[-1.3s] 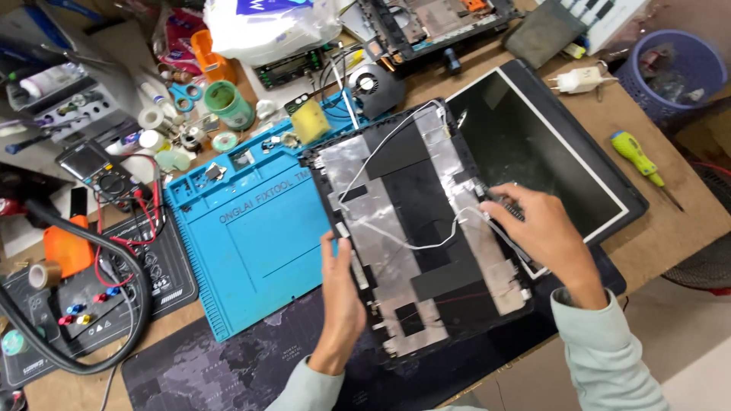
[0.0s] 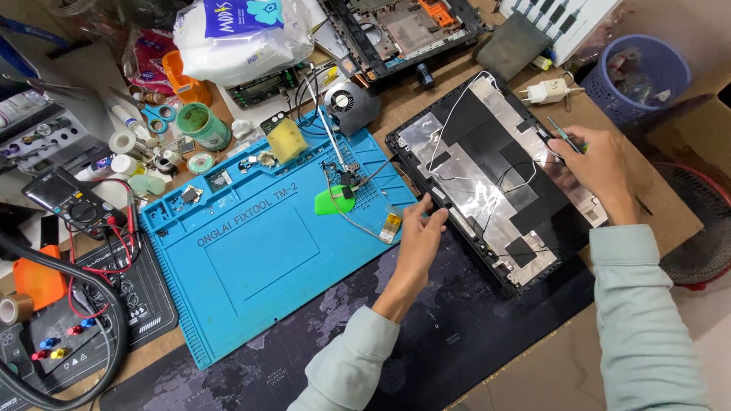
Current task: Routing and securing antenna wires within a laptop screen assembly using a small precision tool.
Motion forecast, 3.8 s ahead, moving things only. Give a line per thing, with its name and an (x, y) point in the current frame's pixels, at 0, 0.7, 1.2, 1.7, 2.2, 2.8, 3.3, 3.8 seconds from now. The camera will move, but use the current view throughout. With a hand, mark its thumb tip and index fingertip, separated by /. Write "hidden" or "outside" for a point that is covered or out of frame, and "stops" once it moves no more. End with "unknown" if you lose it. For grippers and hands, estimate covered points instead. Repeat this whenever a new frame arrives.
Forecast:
black laptop screen back cover with foil and antenna wires: (500, 180) (500, 176) (495, 175) (517, 164) stops
small precision screwdriver: (564, 135) (564, 137) (550, 127) (383, 186) (308, 236) (145, 232) (8, 142) (6, 144)
left hand: (442, 207)/(427, 193) (446, 207)/(427, 186) (433, 210)/(424, 188) (357, 224)/(368, 207) (235, 257)/(246, 243) (112, 276)/(127, 260) (131, 269)/(139, 254) (128, 269)/(138, 253)
right hand: (554, 142)/(558, 136) (553, 143)/(562, 129) (535, 129)/(546, 123) (390, 198)/(376, 179) (292, 247)/(291, 235) (135, 228)/(137, 214) (10, 146)/outside (10, 144)/outside

